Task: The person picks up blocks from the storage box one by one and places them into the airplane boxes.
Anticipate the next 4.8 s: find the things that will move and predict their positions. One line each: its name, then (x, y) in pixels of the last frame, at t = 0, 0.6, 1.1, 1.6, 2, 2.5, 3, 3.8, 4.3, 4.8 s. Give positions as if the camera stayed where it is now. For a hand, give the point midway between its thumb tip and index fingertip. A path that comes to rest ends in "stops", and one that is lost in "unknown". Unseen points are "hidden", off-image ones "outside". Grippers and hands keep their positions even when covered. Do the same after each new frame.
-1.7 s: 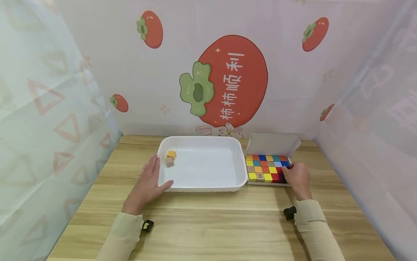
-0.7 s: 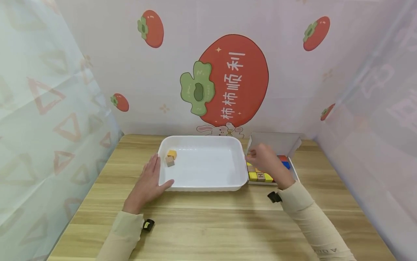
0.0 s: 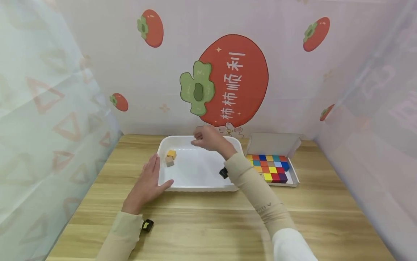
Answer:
yellow-orange block: (171, 154) (171, 154) (171, 153) (175, 145) (190, 144) (220, 153) (253, 158) (292, 167) (289, 169) (288, 170)
right hand: (191, 141) (174, 153) (172, 156) (176, 148) (191, 147) (222, 156) (256, 162) (295, 171) (290, 175) (292, 178)

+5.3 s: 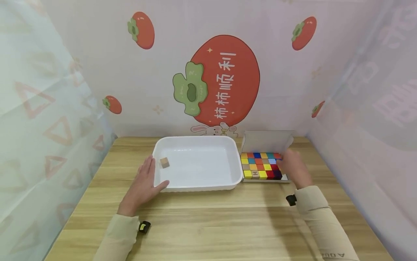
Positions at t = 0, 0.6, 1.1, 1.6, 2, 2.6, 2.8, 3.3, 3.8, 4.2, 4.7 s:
plain wooden block: (165, 162) (165, 162) (165, 162) (165, 162) (165, 162) (176, 151) (186, 150) (214, 153) (248, 158) (272, 164) (286, 170)
right hand: (280, 165) (214, 154) (186, 154) (170, 158) (164, 163) (177, 153) (187, 152) (212, 155) (248, 161) (275, 169) (290, 175)

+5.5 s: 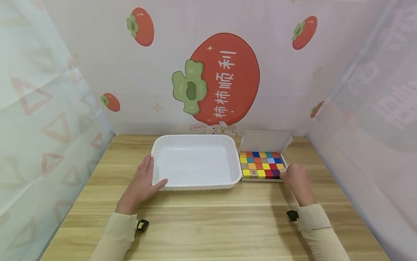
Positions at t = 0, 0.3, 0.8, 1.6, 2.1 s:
right hand: (287, 180) (287, 179) (286, 181) (279, 172) unknown

